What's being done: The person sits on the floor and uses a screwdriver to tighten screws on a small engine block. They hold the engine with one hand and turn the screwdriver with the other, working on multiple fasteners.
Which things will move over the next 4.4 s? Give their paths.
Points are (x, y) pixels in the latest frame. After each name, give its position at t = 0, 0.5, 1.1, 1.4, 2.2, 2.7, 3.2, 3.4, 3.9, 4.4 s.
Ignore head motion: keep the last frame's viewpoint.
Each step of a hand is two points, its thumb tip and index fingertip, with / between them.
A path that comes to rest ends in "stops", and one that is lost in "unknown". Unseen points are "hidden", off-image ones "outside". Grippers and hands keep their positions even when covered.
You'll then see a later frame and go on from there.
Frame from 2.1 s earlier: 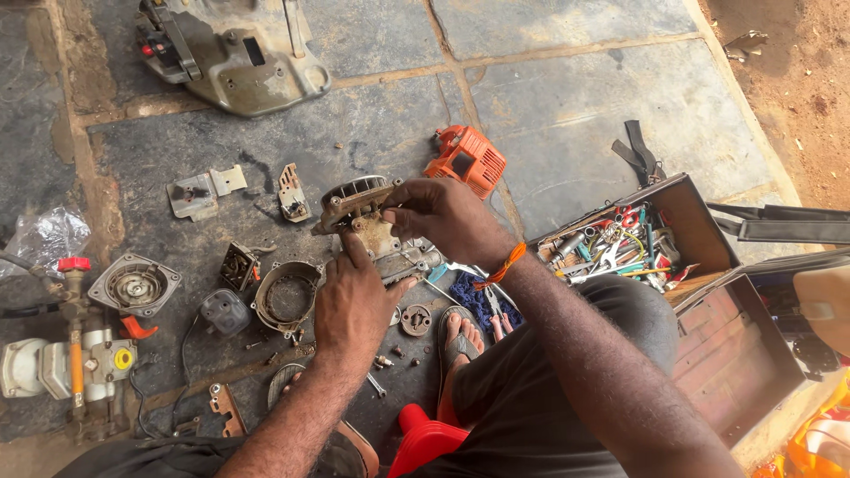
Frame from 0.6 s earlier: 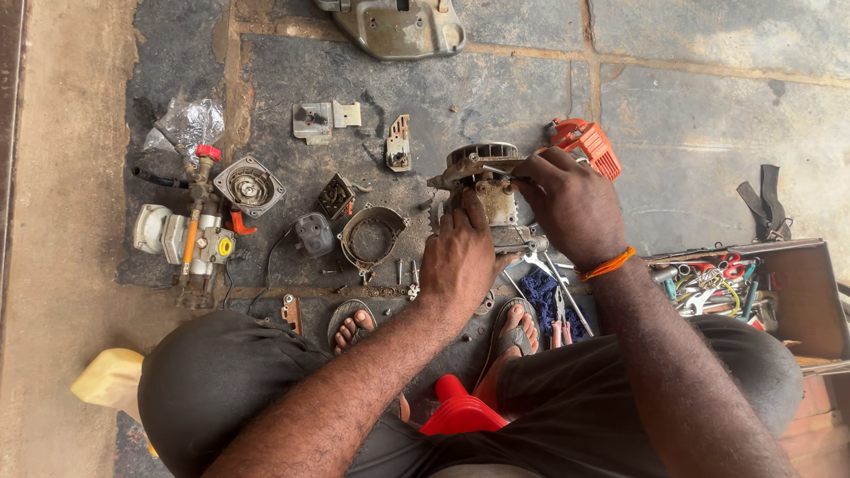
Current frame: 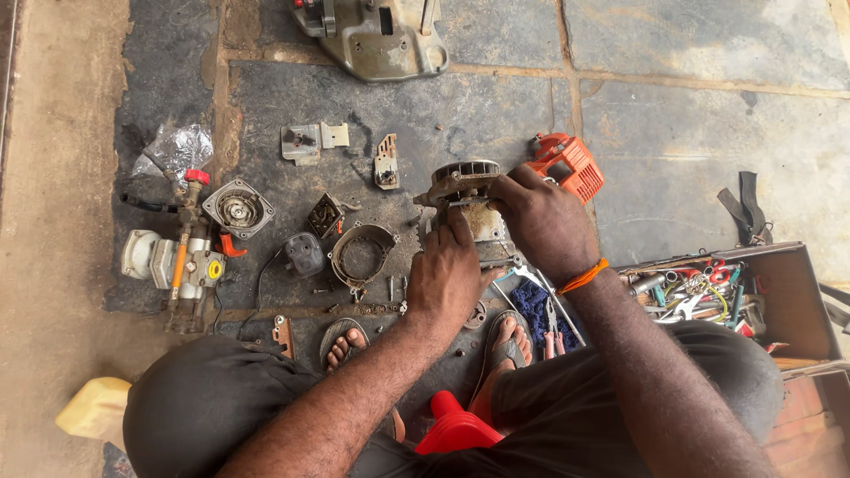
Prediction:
thin L-shaped metal screwdriver key: (470, 202) (466, 202) (469, 199) (490, 197) (497, 226) (485, 224) (489, 225) (492, 222) (502, 224) (499, 215)
right hand: (490, 204)/(490, 190) (490, 203)/(489, 191) (491, 203)/(493, 194) (507, 204)/(503, 192) (505, 209)/(504, 204) (500, 214)/(499, 203) (510, 213)/(493, 200) (508, 203)/(493, 198) (511, 205)/(498, 193) (507, 194)/(500, 188)

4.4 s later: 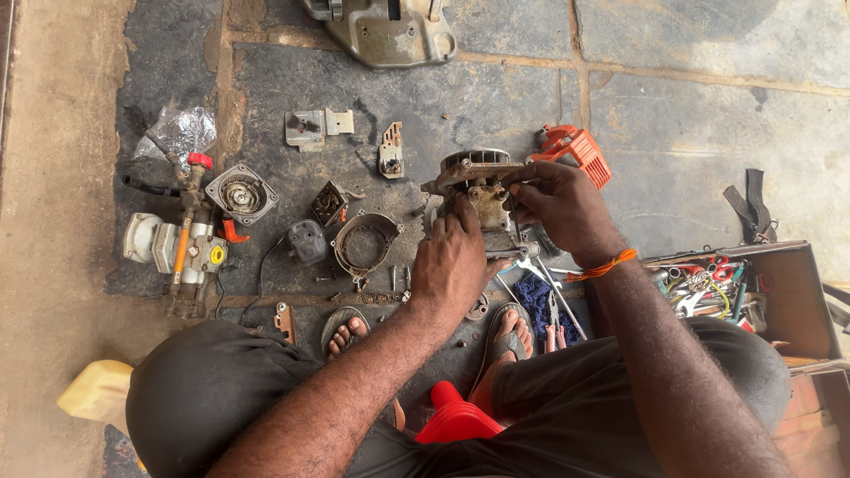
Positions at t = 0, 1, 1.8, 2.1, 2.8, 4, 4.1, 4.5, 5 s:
thin L-shaped metal screwdriver key: (506, 207) (512, 211) (515, 186) (509, 191) (531, 177) (521, 185) (519, 184) (507, 181) (483, 190)
right hand: (515, 185)/(507, 179) (507, 244)/(522, 149) (523, 196)/(515, 172) (516, 195)/(514, 180) (523, 187)/(517, 170) (520, 191)/(520, 176) (517, 190)/(519, 176) (515, 192)/(516, 176) (503, 194)/(505, 179)

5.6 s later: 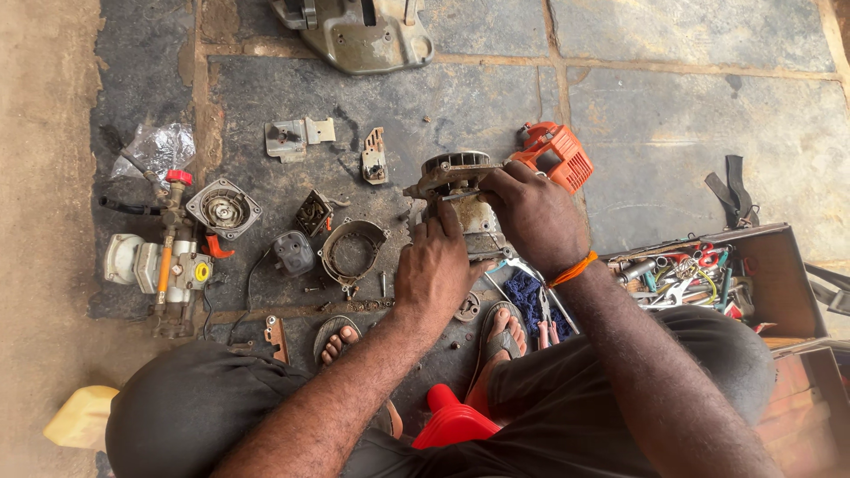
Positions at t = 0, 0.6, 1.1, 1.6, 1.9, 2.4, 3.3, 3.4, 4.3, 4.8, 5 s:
thin L-shaped metal screwdriver key: (462, 197) (460, 191) (458, 208) (460, 210) (472, 193) (478, 194) (495, 197) stops
right hand: (484, 198)/(484, 186) (481, 194)/(482, 186) (482, 201)/(477, 188) (490, 201)/(473, 184) (490, 198)/(475, 181) (493, 199)/(481, 185) (452, 208)/(497, 183) (454, 207)/(499, 184) (462, 224)/(499, 189) (495, 225)/(492, 190) (498, 221)/(489, 192)

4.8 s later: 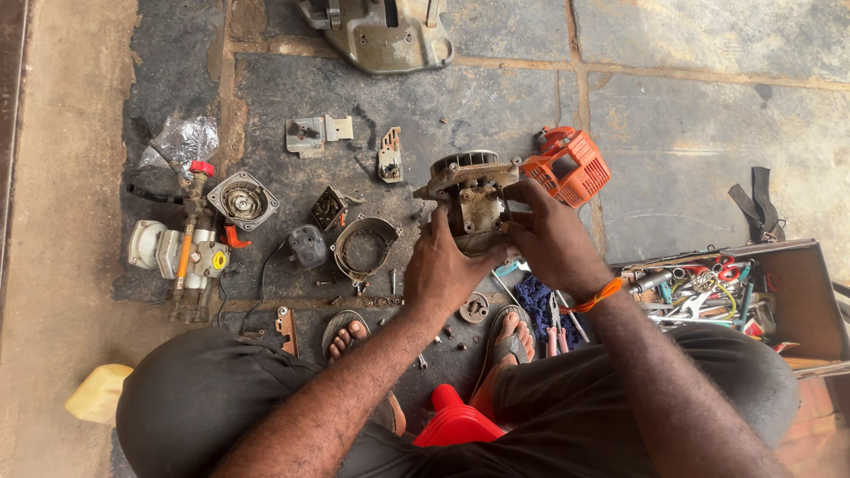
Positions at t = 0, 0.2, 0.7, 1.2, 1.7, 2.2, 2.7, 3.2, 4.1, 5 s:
thin L-shaped metal screwdriver key: (505, 204) (504, 203) (516, 208) (529, 181) (506, 187) (523, 188) (513, 182) (513, 183) hidden (488, 190)
right hand: (506, 229)/(505, 193) (509, 225)/(502, 195) (520, 236)/(530, 194) (543, 181)/(555, 151) (516, 196)/(507, 183) (523, 193)/(532, 190) (515, 188)/(527, 187) (512, 186)/(528, 189) (504, 189)/(521, 189) (508, 197)/(507, 184)

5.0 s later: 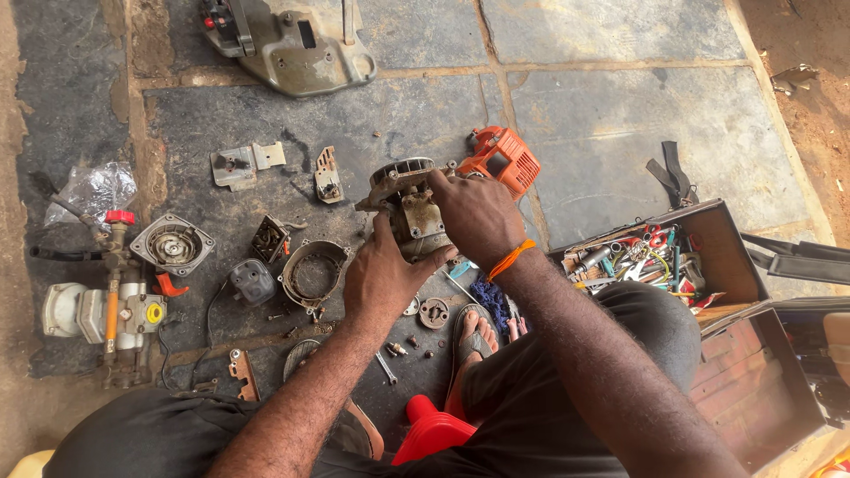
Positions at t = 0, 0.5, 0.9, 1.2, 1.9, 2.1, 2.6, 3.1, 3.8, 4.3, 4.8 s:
thin L-shaped metal screwdriver key: (425, 194) (439, 192) (441, 190) (441, 193) (462, 172) (456, 180) (448, 184) (451, 184) (447, 223) (445, 203) hidden
right hand: (444, 198)/(442, 185) (461, 188)/(435, 179) (447, 192)/(444, 178) (438, 200)/(444, 183) (457, 180)/(456, 167) (459, 187)/(459, 178) (451, 189)/(462, 187) (452, 187)/(466, 189) (438, 195)/(457, 196) (444, 223)/(446, 197) (438, 199)/(453, 207)

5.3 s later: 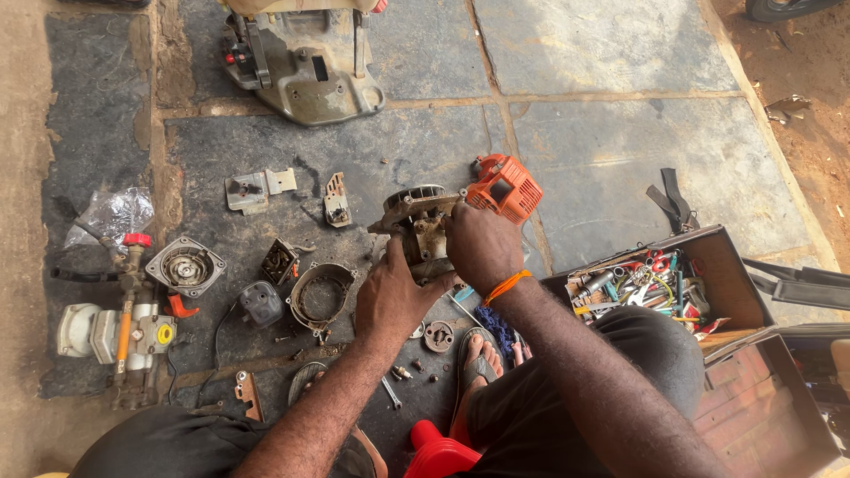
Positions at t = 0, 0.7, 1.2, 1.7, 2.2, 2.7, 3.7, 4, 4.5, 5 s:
small metal engine block with flywheel: (424, 235) (410, 240) (405, 243) (404, 242) (403, 242) (418, 251) (425, 227) (429, 226) (425, 228) (421, 234)
thin L-shaped metal screwdriver key: hidden hidden hidden hidden hidden (444, 182) (451, 210) (452, 206) (442, 211) (432, 217)
left hand: (458, 279)/(396, 240) (441, 287)/(380, 256) (427, 288)/(371, 249) (428, 288)/(370, 256) (429, 289)/(366, 253) (440, 298)/(379, 255) (469, 268)/(411, 253) (470, 266)/(413, 250) (470, 270)/(412, 251) (458, 275)/(400, 254)
right hand: (445, 223)/(462, 232) (455, 246)/(427, 183) (435, 200)/(426, 175) (433, 224)/(408, 210) (427, 219)/(410, 202) (442, 198)/(447, 181) (459, 213)/(467, 206) (457, 209)/(464, 202) (443, 212)/(459, 206) (435, 219)/(451, 214)

